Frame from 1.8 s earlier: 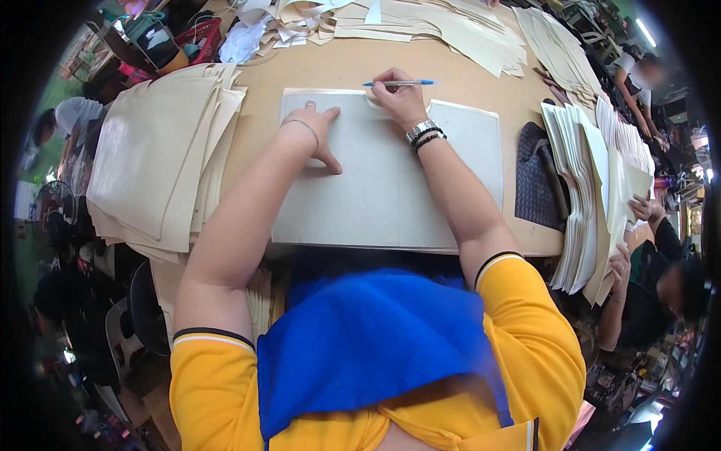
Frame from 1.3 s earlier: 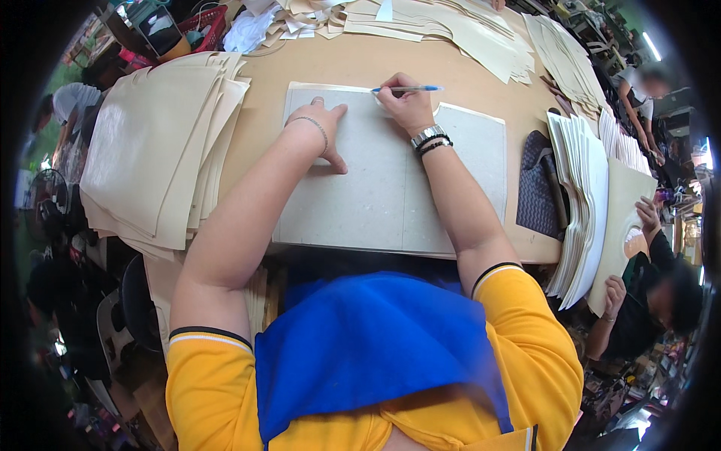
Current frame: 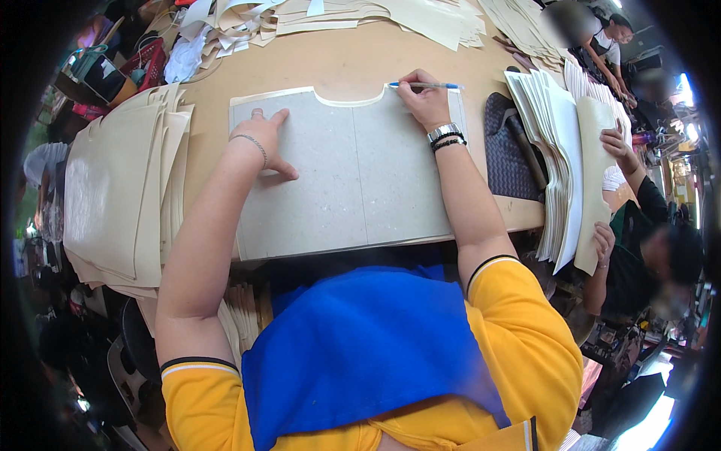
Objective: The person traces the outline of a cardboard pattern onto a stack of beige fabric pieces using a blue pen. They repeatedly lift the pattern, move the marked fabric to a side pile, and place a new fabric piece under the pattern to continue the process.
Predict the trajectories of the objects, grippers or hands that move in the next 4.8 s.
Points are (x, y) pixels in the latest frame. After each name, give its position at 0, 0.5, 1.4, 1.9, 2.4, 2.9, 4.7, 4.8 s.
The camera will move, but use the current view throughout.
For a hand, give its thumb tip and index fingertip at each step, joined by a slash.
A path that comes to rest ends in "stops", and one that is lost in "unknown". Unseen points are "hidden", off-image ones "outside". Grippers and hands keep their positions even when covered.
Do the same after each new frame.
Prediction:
blue ballpoint pen: (425, 85) (427, 82) (468, 129) (469, 130) (469, 130) (486, 132) (413, 230) (415, 231)
left hand: (288, 182)/(283, 109) (290, 181)/(282, 110) (267, 156)/(241, 128) (269, 155)/(241, 128) (269, 152)/(241, 125) (281, 171)/(249, 116) (281, 178)/(258, 123) (280, 179)/(257, 123)
right hand: (400, 84)/(402, 84) (403, 80)/(404, 79) (445, 124)/(462, 111) (445, 124)/(461, 111) (445, 123)/(462, 111) (469, 101)/(470, 91) (382, 233)/(380, 232) (382, 234)/(381, 232)

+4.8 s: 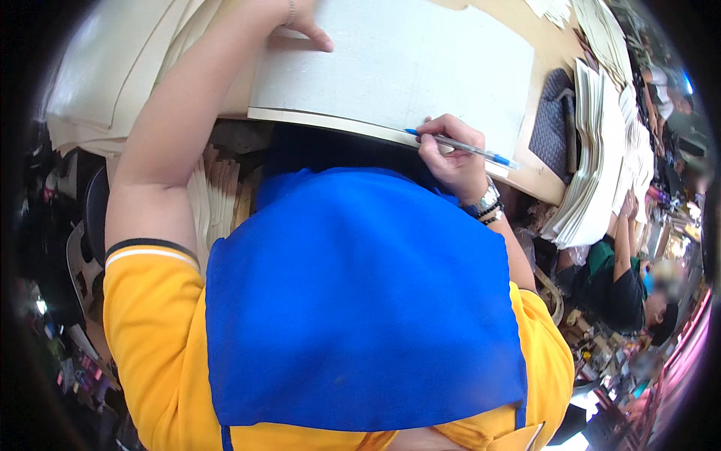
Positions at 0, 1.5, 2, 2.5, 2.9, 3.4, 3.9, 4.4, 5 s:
blue ballpoint pen: (458, 145) (525, 189) (522, 187) (542, 170) (542, 165) stops
left hand: (321, 47)/outside (305, 46)/outside (301, 42)/outside (499, 391)/(537, 359) (520, 438)/(530, 426) outside/(535, 444) outside/(536, 446) outside/(538, 450) outside
right hand: (422, 136)/(421, 134) (502, 171)/(501, 169) (501, 169)/(499, 169) (547, 147)/(541, 136) (545, 141)/(536, 132) stops

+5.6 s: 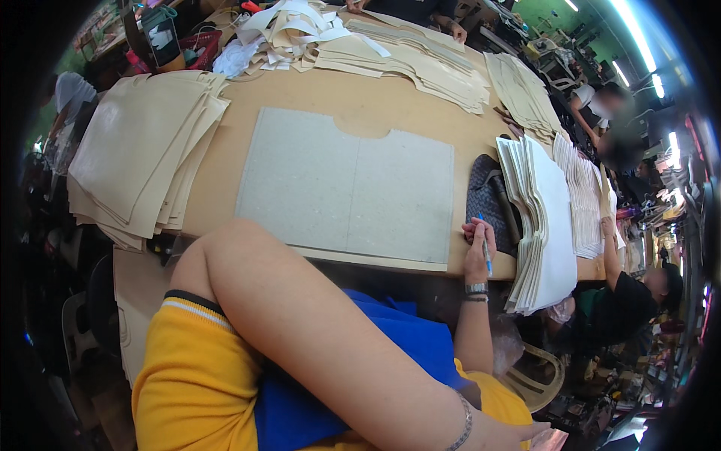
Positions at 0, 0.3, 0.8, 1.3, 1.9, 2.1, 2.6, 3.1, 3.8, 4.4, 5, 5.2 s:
blue ballpoint pen: (484, 246) (482, 242) (479, 248) (477, 246) (479, 246) (479, 247) (478, 247) (479, 246) (458, 234) (514, 258) (563, 270) (569, 259)
grey cardboard pattern: (351, 189) (351, 189) (351, 189) (351, 189) (351, 189) (351, 189) (351, 189) (351, 189) (357, 190) (410, 182) (527, 136) (514, 129)
beige fabric piece: (347, 257) (347, 257) (347, 257) (347, 257) (347, 257) (347, 257) (347, 257) (347, 257) (347, 257) (279, 242) (315, 179) (145, 223)
left hand: outside outside outside outside outside outside outside outside (319, 248)/(321, 194) (268, 180)/(238, 154) (226, 150)/(226, 138) (61, 220)/(54, 213)
right hand: (480, 224)/(472, 220) (479, 223)/(471, 219) (475, 224)/(467, 220) (473, 225)/(466, 221) (474, 225)/(466, 221) (474, 225)/(466, 221) (474, 225)/(466, 220) (478, 224)/(468, 220) (444, 221)/(455, 213) (505, 221)/(508, 212) (576, 239)/(579, 234) (575, 230)/(581, 229)

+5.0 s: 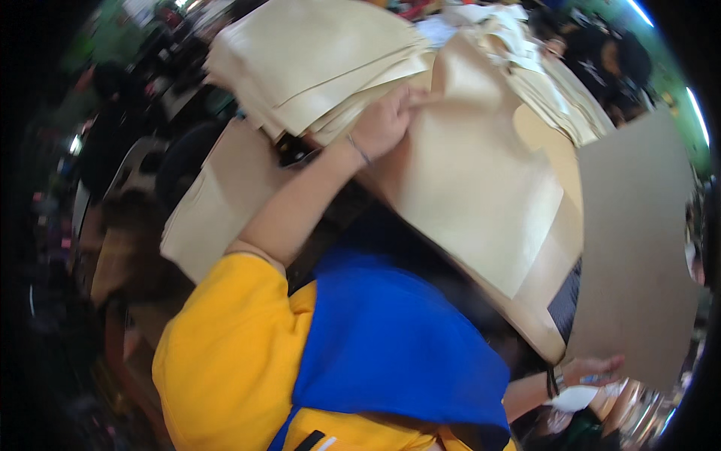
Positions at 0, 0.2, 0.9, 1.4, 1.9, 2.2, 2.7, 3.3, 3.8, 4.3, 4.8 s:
blue ballpoint pen: (597, 377) (605, 371) (612, 353) (603, 354) (588, 370) (589, 381) (599, 374) (554, 286) (552, 281) stops
grey cardboard pattern: (636, 248) (630, 236) (615, 213) (620, 219) (618, 254) (623, 251) (606, 247) (483, 213) (480, 211) stops
beige fabric piece: (473, 180) (295, 123) (267, 148) (253, 162) stops
beige fabric piece: (304, 51) (304, 51) (304, 51) (312, 49) (304, 40) (439, 182) (478, 208) (513, 168) (510, 167) (506, 165) (505, 164)
left hand: (405, 106)/(409, 96) (195, 67)/(189, 57) unknown
right hand: (623, 356)/(625, 354) (625, 349)/(628, 351) (634, 325)/(633, 327) (625, 332)/(625, 328) (610, 349)/(612, 347) (609, 357)/(614, 360) (613, 347)/(619, 340) (546, 267)/(560, 267) (543, 262)/(557, 263) stops

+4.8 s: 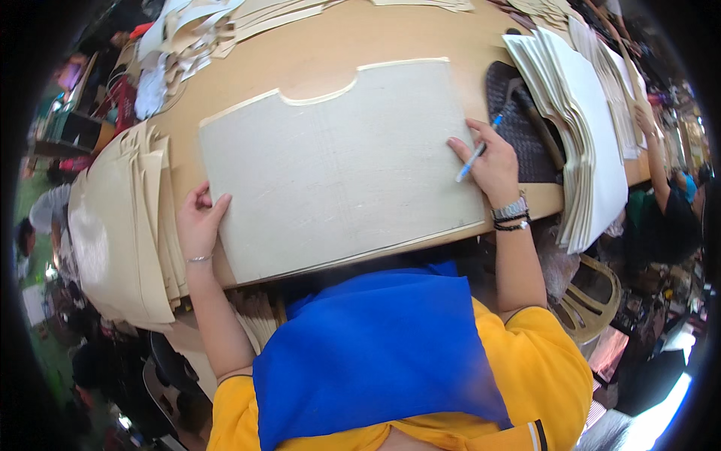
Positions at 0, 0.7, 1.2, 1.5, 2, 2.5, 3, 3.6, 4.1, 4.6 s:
blue ballpoint pen: (479, 149) (483, 148) (481, 146) (479, 130) (321, 61) (315, 72) (332, 54) (405, 56) (403, 57) (468, 97)
left hand: (226, 197)/(208, 184) (231, 194)/(212, 183) (230, 194)/(212, 182) (227, 188)/(215, 149) (281, 188)/(259, 122) (284, 191)/(261, 121) (284, 189)/(260, 126) (279, 190)/(257, 119) (280, 190)/(256, 120) (244, 172)/(216, 149)
right hand: (452, 144)/(470, 124) (454, 142)/(472, 123) (452, 142)/(472, 123) (456, 117)/(466, 105) (293, 70)/(295, 68) (288, 83)/(294, 82) (308, 56)/(308, 55) (376, 61)/(379, 61) (376, 60)/(378, 60) (438, 92)/(455, 77)

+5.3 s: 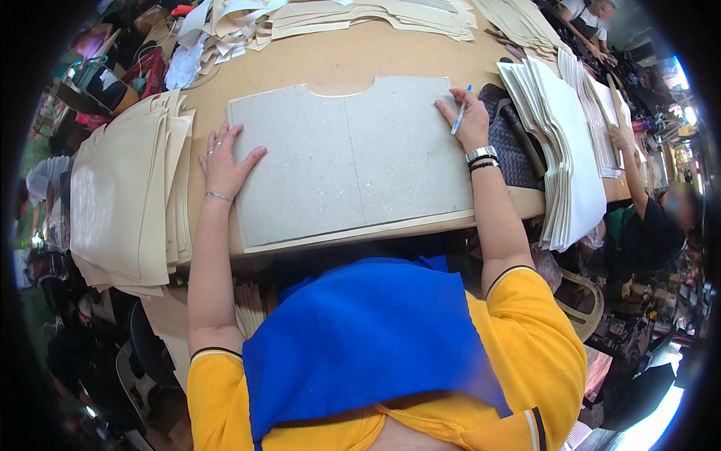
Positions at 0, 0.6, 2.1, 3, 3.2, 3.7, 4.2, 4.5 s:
blue ballpoint pen: (462, 109) (462, 110) (313, 210) (336, 215) (399, 213) (415, 222) (419, 220) (498, 208)
left hand: (263, 151)/(239, 128) (262, 147)/(240, 124) (271, 179)/(254, 116) (272, 178)/(255, 114) (272, 176)/(260, 115) (266, 178)/(255, 113) (268, 178)/(254, 112) (260, 172)/(259, 108)
right hand: (438, 104)/(454, 94) (438, 105)/(454, 94) (292, 222)/(287, 220) (315, 227)/(318, 225) (371, 216)/(370, 217) (387, 220)/(384, 220) (394, 220)/(394, 220) (466, 205)/(463, 204)

